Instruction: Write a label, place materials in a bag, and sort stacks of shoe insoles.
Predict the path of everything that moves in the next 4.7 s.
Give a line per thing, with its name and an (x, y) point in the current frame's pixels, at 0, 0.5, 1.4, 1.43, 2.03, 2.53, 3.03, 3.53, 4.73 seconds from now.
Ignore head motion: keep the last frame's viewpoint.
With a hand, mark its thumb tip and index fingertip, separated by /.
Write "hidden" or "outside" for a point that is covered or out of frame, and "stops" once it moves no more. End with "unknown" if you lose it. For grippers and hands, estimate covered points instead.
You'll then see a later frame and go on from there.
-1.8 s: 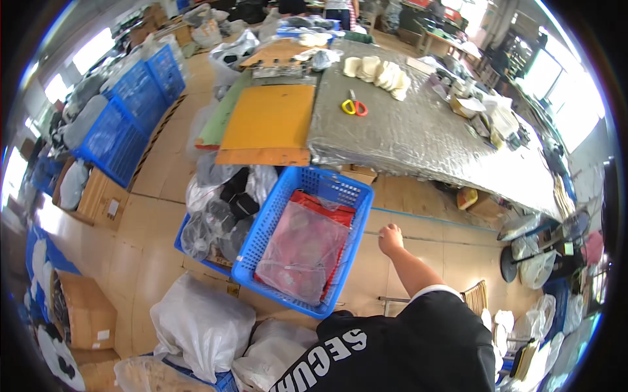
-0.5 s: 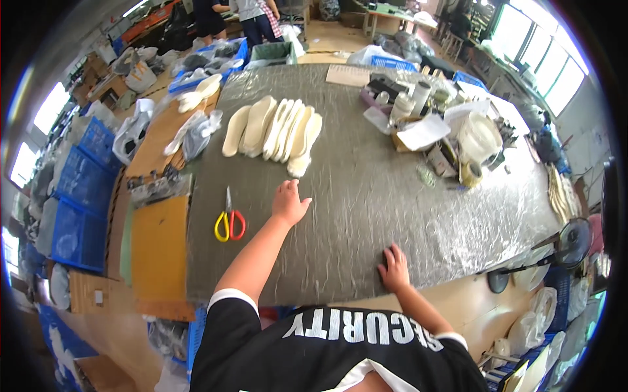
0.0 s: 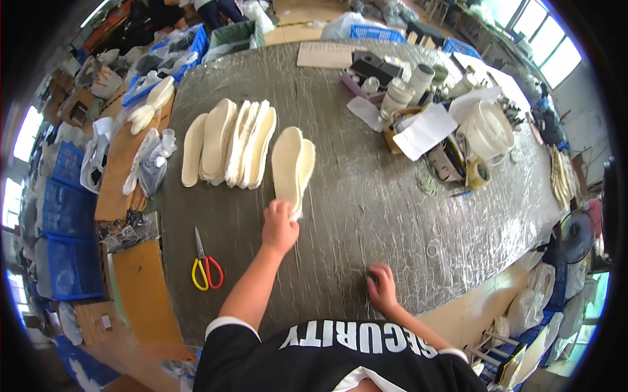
stack of cream fleece insoles: (292, 171) (324, 237) (344, 259) (342, 261) (334, 245) (331, 254) (333, 265) (341, 279) (335, 275)
pair of cream fleece insoles: (259, 145) (259, 145) (259, 145) (259, 145) (259, 145) (262, 137) (309, 217) (313, 248) (313, 256)
left hand: (290, 222)/(288, 208) (314, 251)/(300, 226) (309, 273)/(302, 245) (308, 270)/(301, 245) (322, 261)/(311, 244) (280, 180)/(261, 160) (274, 247)/(282, 222) (298, 256)/(306, 246) (300, 268)/(303, 258)
right hand: (367, 281)/(371, 270) (334, 235)/(335, 235) (366, 263)/(362, 253) (366, 262)/(361, 252) (350, 248)/(358, 241) (335, 254)/(332, 250) (336, 273)/(334, 269) (338, 288)/(337, 285) (327, 287)/(321, 281)

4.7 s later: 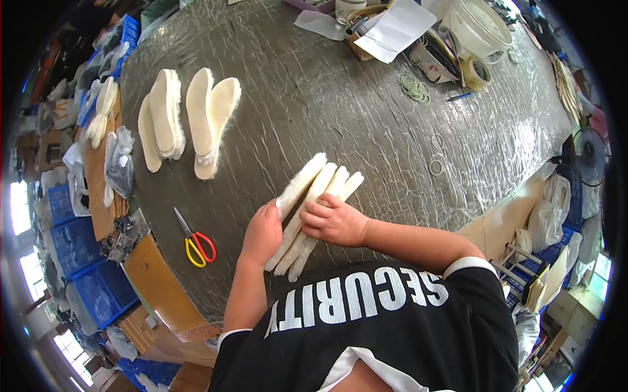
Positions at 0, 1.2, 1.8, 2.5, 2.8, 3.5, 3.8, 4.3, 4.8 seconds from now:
stack of cream fleece insoles: (320, 221) (309, 220) (310, 222) (298, 209) (317, 224) (317, 220) (307, 219) (310, 218) (317, 219)
pair of cream fleece insoles: (210, 122) (220, 128) (290, 196) hidden hidden hidden hidden hidden hidden
pair of cream fleece insoles: (168, 114) (168, 114) (168, 114) (184, 115) (280, 160) (290, 209) hidden hidden hidden
single cream insole: (148, 133) (148, 133) (148, 133) (148, 133) (148, 133) (148, 133) (148, 132) (256, 130) (297, 194)
left hand: (284, 219)/(284, 206) (223, 149)/(216, 143) (278, 234)/(276, 217) (194, 128)/(188, 129) (248, 201)/(241, 182) (297, 230)/(299, 212) (172, 141)/(173, 143) (235, 174)/(236, 157) (286, 219)/(293, 204)
right hand: (317, 234)/(310, 229) (313, 223)/(306, 216) (308, 226)/(306, 218) (302, 220)/(292, 214) (320, 232)/(313, 224) (319, 238)/(302, 226) (318, 234)/(295, 220) stops

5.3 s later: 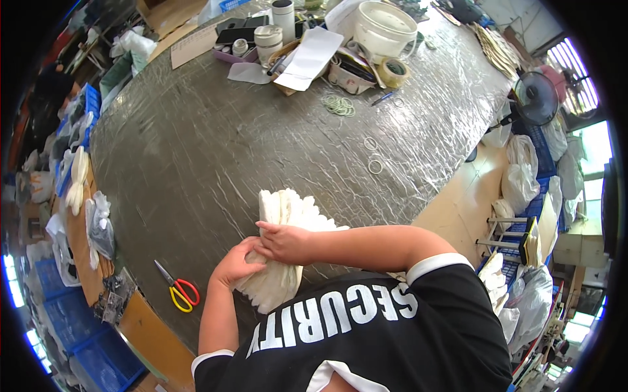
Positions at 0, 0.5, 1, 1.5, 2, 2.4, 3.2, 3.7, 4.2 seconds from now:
stack of cream fleece insoles: (285, 245) (343, 226) (366, 217) (358, 220) (360, 222) (354, 224) (359, 213) (356, 220) (359, 221)
pale rubber band: (375, 167) (375, 167) (364, 162) (297, 176) (333, 187) (357, 207) (370, 262) (374, 289) (340, 199)
pale rubber band: (371, 143) (371, 143) (364, 156) (294, 175) (285, 174) stops
left hand: (263, 267)/(266, 245) (339, 176)/(338, 168) (357, 163)/(355, 160) (289, 172)/(289, 170) (327, 183)/(325, 179) (359, 212)/(356, 206) (371, 275)/(368, 275) (374, 303)/(366, 301) (343, 210)/(336, 188)
right hand: (279, 254)/(259, 244) (345, 231)/(332, 213) (364, 229)/(352, 210) (370, 226)/(353, 206) (373, 227)/(354, 206) (375, 229)/(363, 215) (372, 226)/(355, 205) stops

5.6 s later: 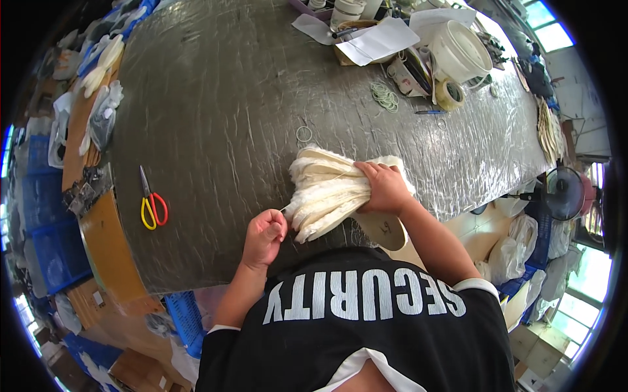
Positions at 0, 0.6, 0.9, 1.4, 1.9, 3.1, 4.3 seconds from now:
stack of cream fleece insoles: (345, 191) (339, 181) (345, 197) (348, 193) (339, 183) (255, 226) (85, 245)
pale rubber band: (286, 209) (342, 198) hidden hidden hidden hidden hidden
left hand: (288, 234)/(293, 224) (351, 238)/(352, 228) (349, 245)/(352, 232) (352, 191)/(331, 166) (352, 221)/(340, 169) (248, 262)/(242, 223) (81, 266)/(86, 250)
right hand: (361, 208)/(360, 163) (354, 200)/(359, 160) (357, 221)/(346, 176) (376, 210)/(368, 183) (369, 212)/(356, 170) (276, 223)/(263, 202) (232, 217)/(218, 190)

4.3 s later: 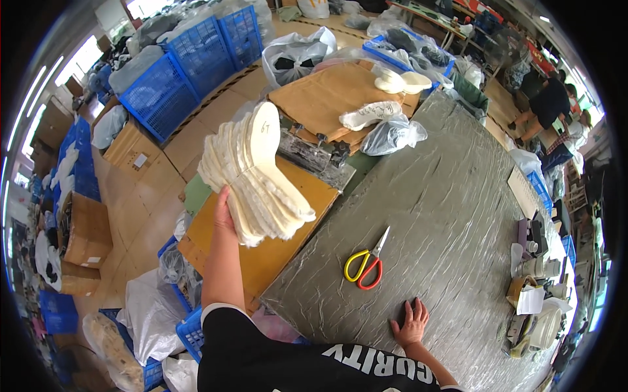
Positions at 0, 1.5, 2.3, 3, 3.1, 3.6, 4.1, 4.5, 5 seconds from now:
stack of cream fleece insoles: (252, 178) (326, 214) (319, 213) (326, 213) (334, 217) (336, 80) (328, 94) (331, 107) (333, 101)
left hand: (226, 187)/(243, 180) (321, 190)/(321, 179) (231, 210)/(245, 203) (322, 226)/(331, 176) (327, 223)/(331, 175) (339, 71)/(327, 62) (330, 84)/(306, 76) (331, 94)/(309, 89) (333, 119)/(328, 111)

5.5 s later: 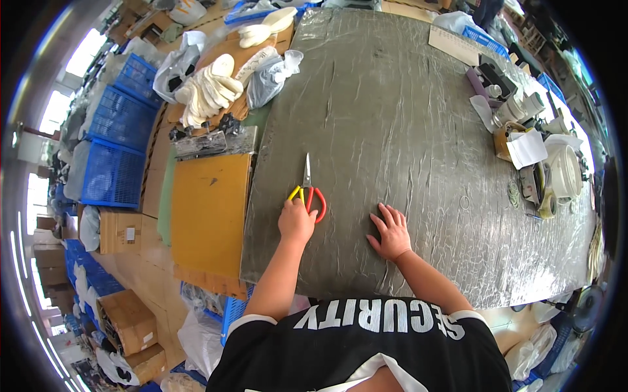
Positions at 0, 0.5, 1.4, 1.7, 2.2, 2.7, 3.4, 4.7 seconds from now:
red and yellow scissors: (307, 194) (405, 197) (505, 126) (501, 143) (503, 145) (510, 146) (510, 146) hidden
pale rubber band: hidden (467, 202) (467, 202) (467, 202) (467, 202) (470, 191) (526, 209) hidden
left hand: (313, 210)/(297, 204) (407, 206)/(408, 197) (502, 127)/(500, 124) (501, 132)/(500, 131) (505, 137)/(505, 132) (464, 194)/(459, 191) (519, 207)/(515, 207) (538, 316)/(537, 315)
right hand: (371, 238)/(374, 217) (468, 262)/(484, 252) (519, 284)/(525, 281) (519, 284)/(525, 281) (518, 286)/(525, 282) (518, 285)/(525, 282) (516, 282)/(522, 279) (482, 364)/(479, 364)

